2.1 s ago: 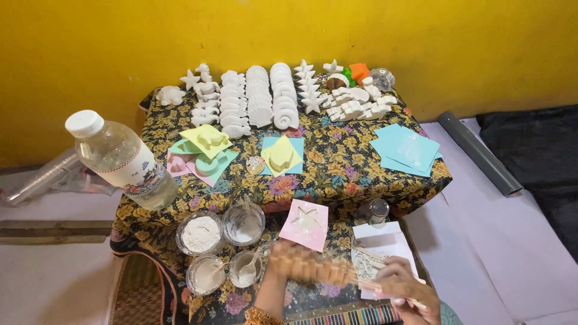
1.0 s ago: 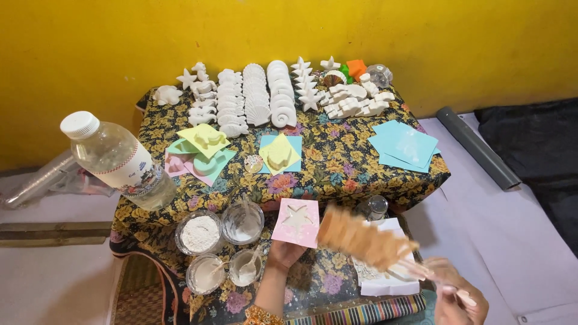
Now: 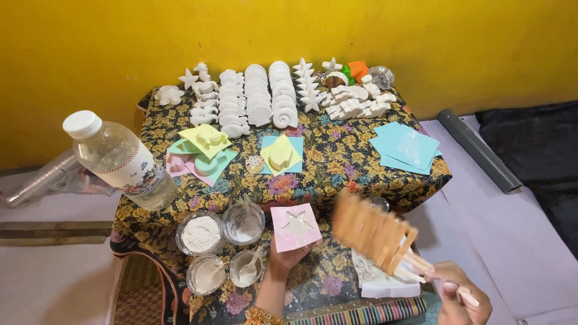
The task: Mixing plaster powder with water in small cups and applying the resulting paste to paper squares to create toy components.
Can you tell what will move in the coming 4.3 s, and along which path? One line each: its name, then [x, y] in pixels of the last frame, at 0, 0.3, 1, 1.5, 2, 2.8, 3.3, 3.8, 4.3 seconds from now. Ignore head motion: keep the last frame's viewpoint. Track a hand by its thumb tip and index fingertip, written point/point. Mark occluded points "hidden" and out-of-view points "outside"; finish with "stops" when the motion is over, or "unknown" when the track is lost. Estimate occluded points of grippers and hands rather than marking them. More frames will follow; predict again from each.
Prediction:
woven popsicle-stick fan: [372, 232] [394, 213] [366, 267] [343, 291] [355, 274] [417, 178] [371, 150] stops
pink starfish mold: [295, 227] [294, 228] [308, 227] [298, 216] [297, 219] stops
blue paper square: [408, 145] [408, 145] [408, 145] [408, 145] [408, 145] [408, 145] [408, 145] [422, 138] [434, 139]
left hand: [285, 223]/[301, 214] [285, 223]/[298, 214] [296, 236]/[296, 216] [297, 228]/[292, 211] [288, 222]/[297, 213] stops
right hand: [443, 284]/[433, 277] [436, 275]/[426, 267] [452, 297]/[445, 296] [432, 300]/[420, 303] [440, 294]/[427, 293] [471, 221]/[469, 213] [410, 173]/[401, 170] [429, 142]/[447, 132] [429, 148]/[444, 139]

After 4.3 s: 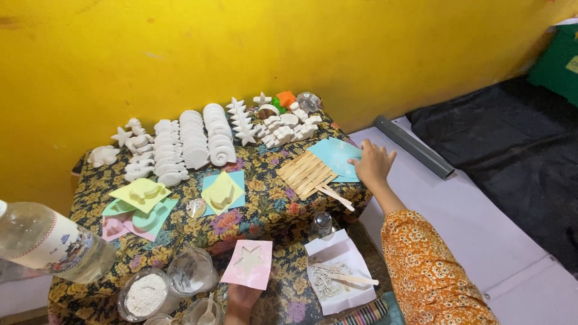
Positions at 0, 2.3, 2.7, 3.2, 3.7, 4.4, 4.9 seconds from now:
pink starfish mold: [248, 264] hidden [300, 246] [285, 215] [239, 251] [215, 270] [202, 198]
blue paper square: [341, 156] [263, 274] [303, 252] [278, 227] [235, 265] [213, 282] [201, 208]
yellow silicone mold: [221, 192] [221, 192] [221, 192] [221, 192] [221, 192] [216, 193] [252, 183]
blue paper square: [224, 195] [224, 195] [224, 195] [224, 195] [224, 195] [219, 196] [255, 185]
right hand: [352, 161]/[362, 150] [279, 294]/[260, 272] [311, 252]/[315, 262] [293, 212]/[284, 215] [241, 224]/[245, 226] [228, 185]/[233, 182] [264, 172]/[269, 169]

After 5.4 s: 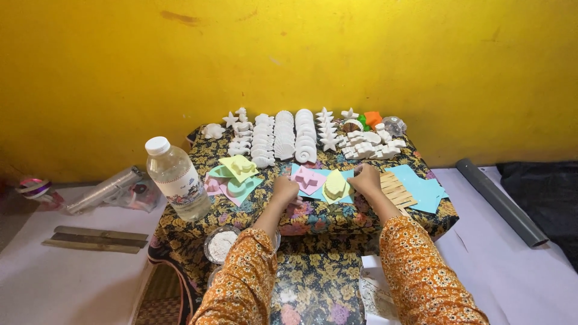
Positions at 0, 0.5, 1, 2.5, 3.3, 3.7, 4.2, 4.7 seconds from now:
clear plastic spoon: [272, 237] [272, 237] [272, 237] [274, 249] [280, 244] [277, 243] [282, 236] [295, 270]
left hand: [302, 184]/[299, 187] [300, 186]/[292, 175] outside [280, 293]/[269, 279] [284, 295]/[269, 274] [282, 299]/[266, 273] [281, 298]/[262, 272] [279, 297]/[261, 272]
right hand: [350, 178]/[358, 172] [354, 185]/[358, 172] [304, 305]/[311, 279] [268, 255]/[259, 248] [267, 244]/[268, 240] [281, 229]/[279, 228] [293, 225]/[289, 223] [305, 257]/[301, 254]

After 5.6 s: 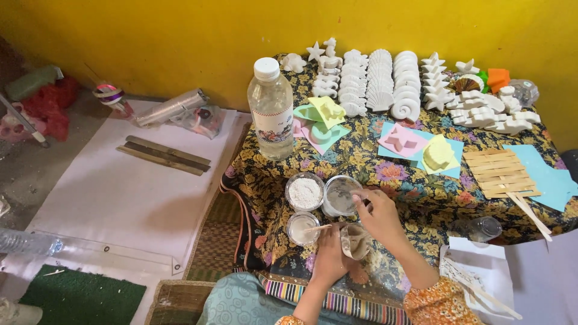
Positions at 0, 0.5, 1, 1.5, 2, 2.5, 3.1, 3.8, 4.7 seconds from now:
large clear plastic powder cup: [342, 196] [375, 217] [374, 239] [374, 243] [375, 223] [373, 217] [360, 206] [324, 184] [346, 223]
clear plastic spoon: [352, 198] [378, 217] [381, 235] [375, 243] [380, 237] [378, 227] [380, 208] [387, 230] [400, 214]
left hand: [361, 248]/[346, 226] [361, 271]/[338, 243] [373, 234]/[365, 203] [367, 229]/[360, 206] [365, 219]/[354, 195] [351, 223]/[351, 192] [358, 222]/[339, 190] [331, 208]/[309, 176] [348, 220]/[335, 190]
right hand: [357, 200]/[353, 196] [393, 223]/[385, 210] [397, 249]/[390, 235] [390, 267]/[381, 247] [394, 256]/[386, 244] [415, 228]/[399, 229] [425, 196]/[413, 206] [431, 218]/[422, 230] [460, 248]/[445, 249]

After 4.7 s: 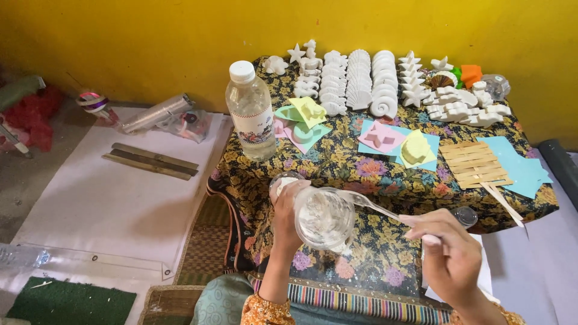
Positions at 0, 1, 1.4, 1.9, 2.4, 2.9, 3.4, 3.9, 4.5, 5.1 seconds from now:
large clear plastic powder cup: [322, 218] [341, 234] [345, 235] [356, 219] [355, 209] [347, 202] [313, 186] [287, 200] [311, 218] [370, 218]
clear plastic spoon: [372, 206] [347, 233] [348, 233] [361, 226] [363, 215] [362, 202] [385, 201] [356, 241] [389, 216] [390, 220]
left hand: [325, 214]/[311, 186] [344, 224]/[339, 197] [347, 226]/[342, 199] [345, 223]/[339, 192] [338, 221]/[337, 188] [346, 222]/[324, 183] [309, 205]/[293, 172] [300, 224]/[270, 192] [318, 241]/[290, 207] [367, 240]/[344, 205]
right hand: [427, 234]/[414, 237] [365, 256]/[357, 240] [375, 255]/[359, 247] [379, 247]/[373, 242] [399, 214]/[393, 220] [406, 191]/[398, 199] [438, 189]/[428, 200] [375, 242]/[368, 244] [437, 217]/[427, 222] [373, 258]/[414, 176]

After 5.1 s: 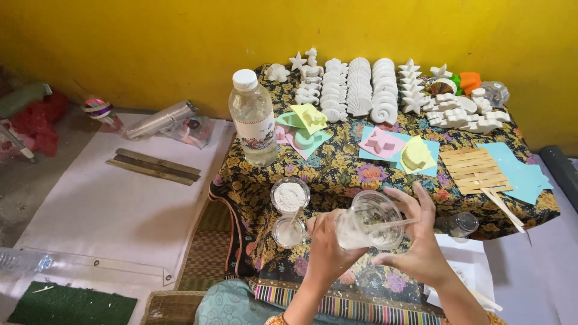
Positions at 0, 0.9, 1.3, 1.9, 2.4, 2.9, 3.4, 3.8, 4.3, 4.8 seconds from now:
large clear plastic powder cup: [370, 223] [324, 201] stops
clear plastic spoon: [390, 225] [326, 205] stops
small cup of milky liquid with stirrer: [289, 232] [286, 232] [286, 232] [290, 230] [291, 233] [295, 235] [310, 241] stops
water bottle with white cap: [254, 120] [254, 120] [254, 120] [251, 117] [302, 110] [421, 244] [406, 249] [420, 255] [424, 251] [427, 252]
left hand: [368, 245]/[344, 211] [306, 246]/[275, 229] [299, 246]/[277, 231] [302, 244]/[283, 231] [302, 244]/[281, 233] [303, 245]/[282, 233] [302, 262]/[279, 249] [444, 256]/[453, 225] [457, 258]/[438, 217] [453, 248]/[433, 226]
right hand: [373, 263]/[413, 182] [319, 222]/[327, 177] [347, 232]/[346, 183] [232, 127]/[258, 87] [282, 124]/[313, 65] [405, 257]/[449, 216] [387, 259]/[426, 226] [388, 257]/[426, 228] [394, 249]/[420, 230] [398, 247]/[426, 231]

